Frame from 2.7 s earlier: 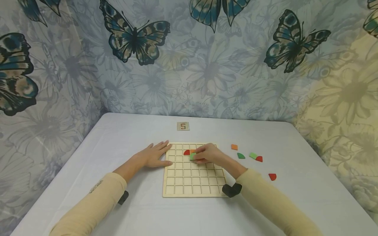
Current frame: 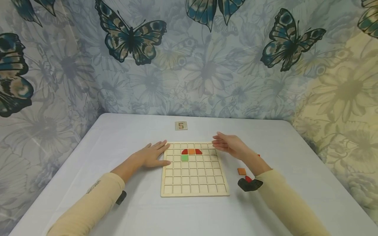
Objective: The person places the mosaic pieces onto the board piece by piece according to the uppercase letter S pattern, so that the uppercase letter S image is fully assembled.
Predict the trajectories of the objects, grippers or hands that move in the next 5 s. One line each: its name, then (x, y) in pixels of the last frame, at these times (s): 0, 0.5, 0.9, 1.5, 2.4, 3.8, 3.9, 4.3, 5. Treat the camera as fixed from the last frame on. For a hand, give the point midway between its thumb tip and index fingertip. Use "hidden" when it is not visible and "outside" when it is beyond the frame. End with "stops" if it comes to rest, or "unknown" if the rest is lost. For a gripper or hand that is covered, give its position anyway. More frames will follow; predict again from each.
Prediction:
red quarter-circle tile: (259, 155) (259, 155) (259, 155) (259, 155) (259, 155) (258, 158) (258, 158) (260, 156) (243, 155)
right hand: (221, 135) (234, 134) (245, 134) (260, 139) (266, 144) (260, 159) (261, 158) (261, 158) (247, 153)

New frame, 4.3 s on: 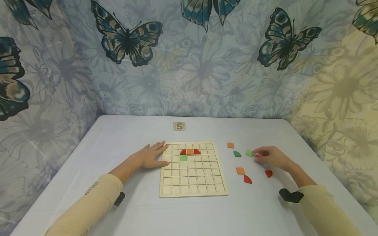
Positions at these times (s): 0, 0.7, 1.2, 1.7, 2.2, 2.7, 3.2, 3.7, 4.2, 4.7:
red quarter-circle tile: (258, 155) (241, 154) (227, 152) (217, 154) (208, 156) (197, 160) (189, 163) (184, 164) stops
right hand: (259, 157) (245, 152) (233, 152) (223, 154) (214, 156) (203, 160) (194, 162) (189, 163) stops

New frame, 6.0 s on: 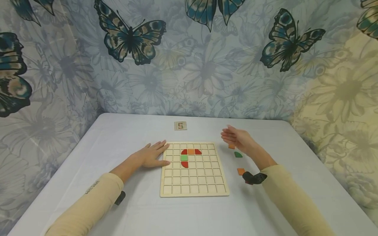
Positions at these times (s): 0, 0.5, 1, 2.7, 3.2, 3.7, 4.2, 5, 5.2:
orange square tile: (232, 146) (232, 146) (232, 146) (232, 146) (230, 147) (225, 150) (218, 153) (205, 159) (200, 160)
right hand: (231, 128) (236, 130) (237, 135) (236, 145) (235, 145) (228, 149) (222, 153) (209, 158) (205, 160)

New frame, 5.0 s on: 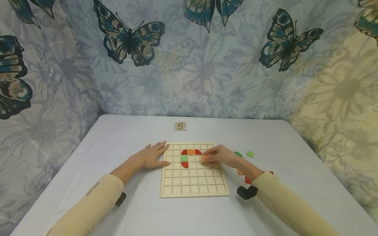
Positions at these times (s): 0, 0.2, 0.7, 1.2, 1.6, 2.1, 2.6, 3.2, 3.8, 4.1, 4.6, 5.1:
orange square tile: (204, 159) (200, 160) (194, 162) (192, 164) stops
right hand: (209, 158) (205, 160) (198, 162) (197, 164) (197, 163) (201, 156) (219, 139) (237, 135) (243, 141) (242, 147) (242, 153) (241, 154)

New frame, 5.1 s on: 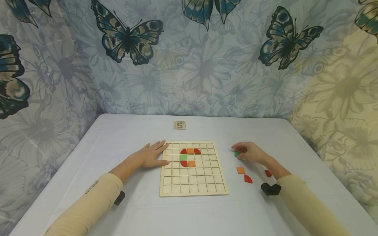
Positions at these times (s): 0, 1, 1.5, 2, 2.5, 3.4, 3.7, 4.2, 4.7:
dark green quarter-circle tile: (237, 153) (234, 150) (227, 151) (219, 155) (212, 157) (202, 163) (200, 163) stops
right hand: (240, 153) (238, 150) (231, 152) (223, 154) (216, 154) (205, 161) stops

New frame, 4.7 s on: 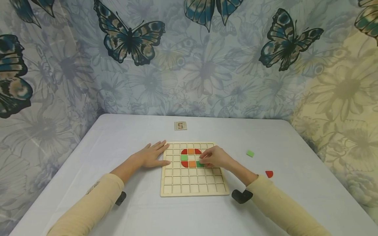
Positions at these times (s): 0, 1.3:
right hand: (205, 161) (245, 133)

